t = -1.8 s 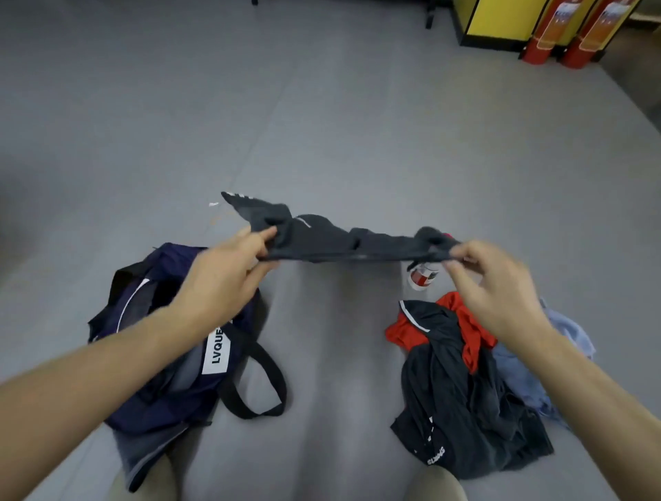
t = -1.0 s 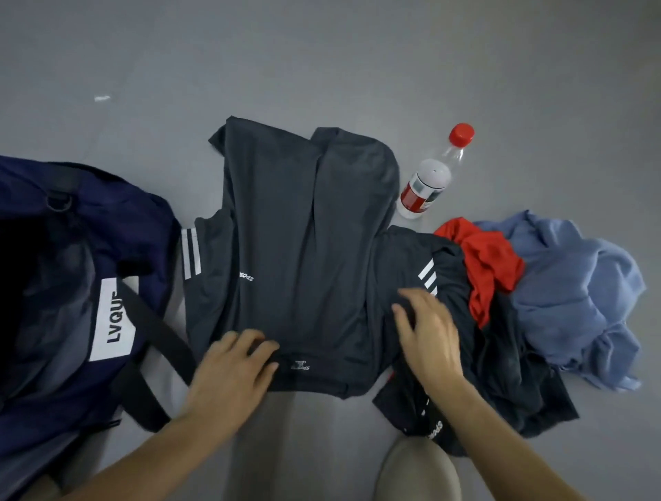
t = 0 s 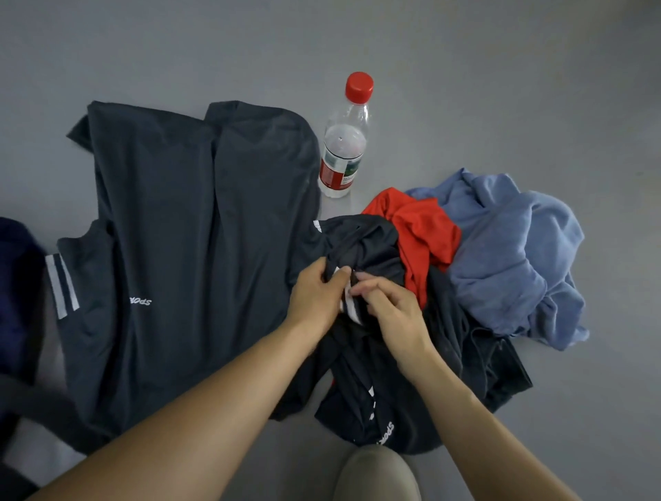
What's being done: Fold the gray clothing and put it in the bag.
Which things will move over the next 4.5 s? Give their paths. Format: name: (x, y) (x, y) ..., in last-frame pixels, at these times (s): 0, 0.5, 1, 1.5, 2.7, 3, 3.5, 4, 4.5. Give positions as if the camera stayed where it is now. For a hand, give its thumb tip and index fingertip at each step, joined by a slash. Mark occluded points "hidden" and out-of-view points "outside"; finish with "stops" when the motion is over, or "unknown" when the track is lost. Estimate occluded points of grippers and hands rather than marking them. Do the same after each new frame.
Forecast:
gray T-shirt with striped sleeves: (201, 263) (204, 267) (205, 265) (209, 277) (203, 262) (209, 266) (212, 284) (191, 238) (201, 234)
left hand: (349, 265)/(349, 277) (320, 288)/(324, 298) (220, 356)/(219, 358) (50, 294)/(31, 265) (184, 328)/(196, 306) (177, 378)/(171, 328) (145, 479)/(149, 405) (128, 293)/(132, 286) (176, 316)/(174, 275)
right hand: (360, 292)/(350, 293) (336, 248)/(342, 265) (250, 322)/(251, 291) (124, 253)/(116, 249) (215, 281)/(201, 254) (252, 409)/(253, 345) (309, 433)/(290, 381) (278, 293)/(279, 289) (235, 327)/(242, 275)

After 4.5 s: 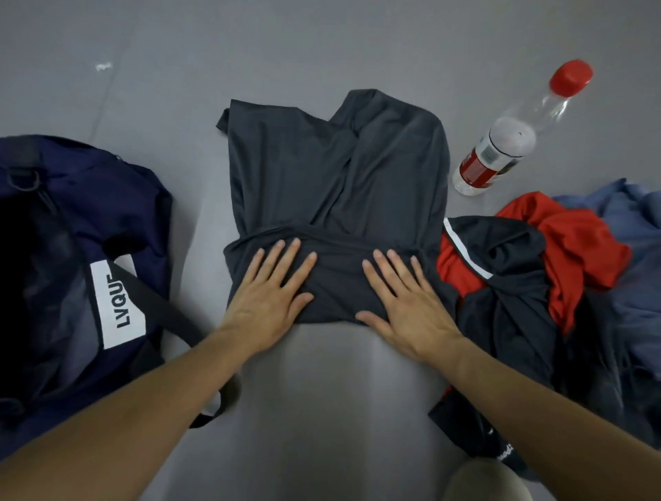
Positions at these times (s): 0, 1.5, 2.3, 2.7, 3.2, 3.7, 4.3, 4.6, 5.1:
gray T-shirt with striped sleeves: (339, 217) (330, 217) (330, 241) (327, 237) (327, 242) (326, 252) (318, 247) (309, 250) (331, 299)
left hand: (308, 291)/(308, 252) (281, 231)/(285, 214) (244, 289)/(253, 283) (247, 224)/(249, 208) (267, 292)/(258, 239) (245, 266)/(246, 272) (291, 277)/(269, 235) (255, 229)/(270, 188) (306, 298)/(308, 263)
right hand: (362, 312)/(369, 262) (376, 252)/(378, 220) (401, 321)/(390, 301) (396, 236)/(399, 209) (382, 300)/(390, 248) (427, 291)/(414, 278) (368, 279)/(376, 233) (338, 338)/(359, 297) (347, 340)/(340, 313)

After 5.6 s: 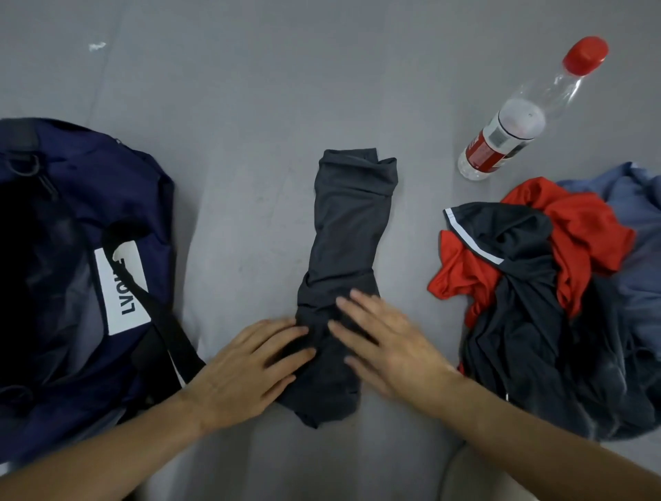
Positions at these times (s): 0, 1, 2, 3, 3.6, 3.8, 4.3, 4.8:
gray T-shirt with striped sleeves: (339, 284) (351, 247) (333, 250) (331, 267) (330, 270) (330, 264) (330, 241) (96, 189)
left hand: (294, 373)/(311, 342) (330, 287)/(332, 277) (334, 292)/(327, 270) (328, 287)/(325, 280) (332, 320)/(324, 256) (329, 310)/(327, 253) (313, 241)/(293, 246) (66, 143)/(93, 147)
right hand: (348, 351)/(334, 315) (344, 344)/(348, 291) (356, 295)/(364, 254) (339, 308)/(343, 284) (335, 319)/(342, 257) (335, 310)/(342, 251) (323, 248)/(337, 231) (79, 146)/(93, 161)

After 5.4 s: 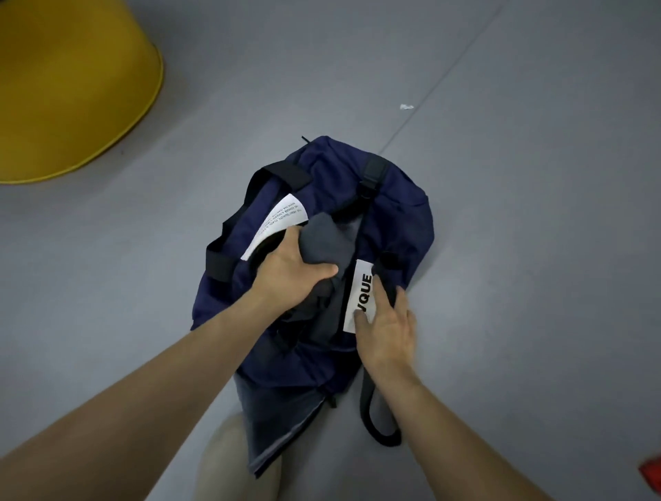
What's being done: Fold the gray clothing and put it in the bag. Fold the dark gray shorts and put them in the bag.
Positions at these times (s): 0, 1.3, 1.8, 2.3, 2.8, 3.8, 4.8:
dark gray shorts: (434, 351) (434, 351) (434, 351) (434, 351) (434, 351) outside outside
left hand: (338, 264)/(314, 233) (366, 237)/(361, 208) (346, 239)/(339, 202) (609, 376)/(600, 319) outside outside unknown
right hand: (361, 308)/(379, 275) (401, 305)/(385, 254) (390, 304)/(395, 249) (618, 443)/(630, 368) outside outside unknown

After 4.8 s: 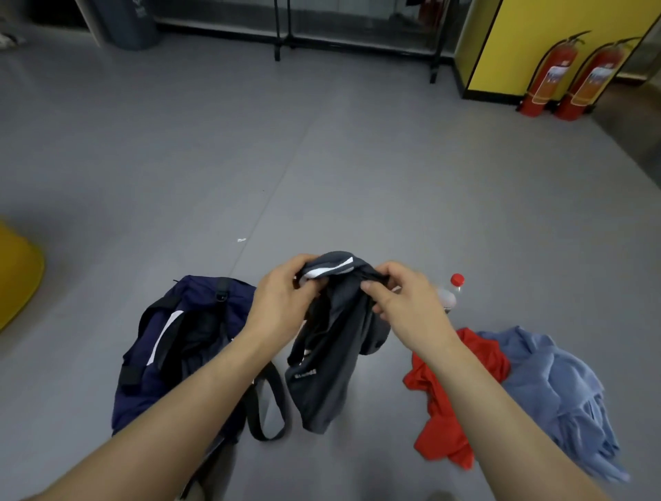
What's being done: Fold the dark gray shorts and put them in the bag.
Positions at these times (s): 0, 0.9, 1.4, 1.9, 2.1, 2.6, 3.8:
dark gray shorts: (333, 331) (335, 335) (343, 331) (344, 337) (343, 338) (343, 339) (343, 348)
left hand: (322, 275)/(331, 262) (340, 282)/(344, 282) (330, 273)/(333, 276) (328, 295)/(321, 304) (319, 288)/(332, 289) (324, 298)/(327, 298) (344, 288)/(347, 292)
right hand: (365, 282)/(369, 287) (346, 291)/(353, 284) (375, 286)/(376, 292) (383, 276)/(372, 276) (391, 291)/(387, 289) (388, 284)/(374, 282) (368, 287)/(353, 287)

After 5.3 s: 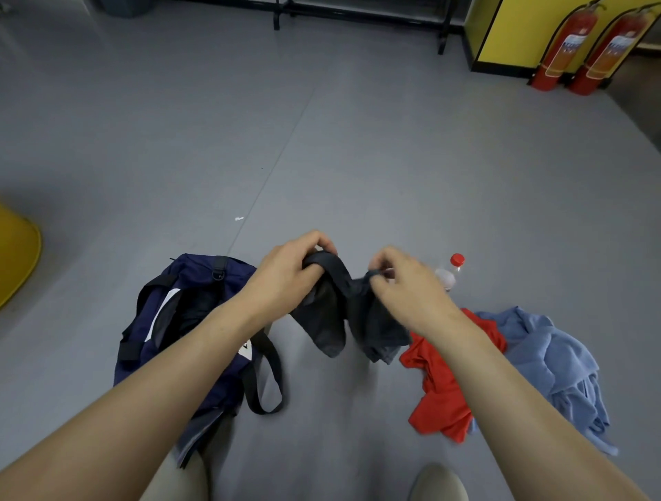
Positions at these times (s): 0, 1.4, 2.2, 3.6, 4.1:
dark gray shorts: (349, 307) (329, 319) (341, 306) (332, 316) (327, 313)
left hand: (315, 263)/(334, 255) (328, 268)/(328, 262) (323, 282)/(321, 290) (307, 261)/(310, 261) (335, 273)/(338, 265)
right hand: (376, 277)/(370, 269) (331, 275)/(336, 269) (376, 244)/(370, 245) (388, 255)/(388, 261) (367, 251)/(371, 256)

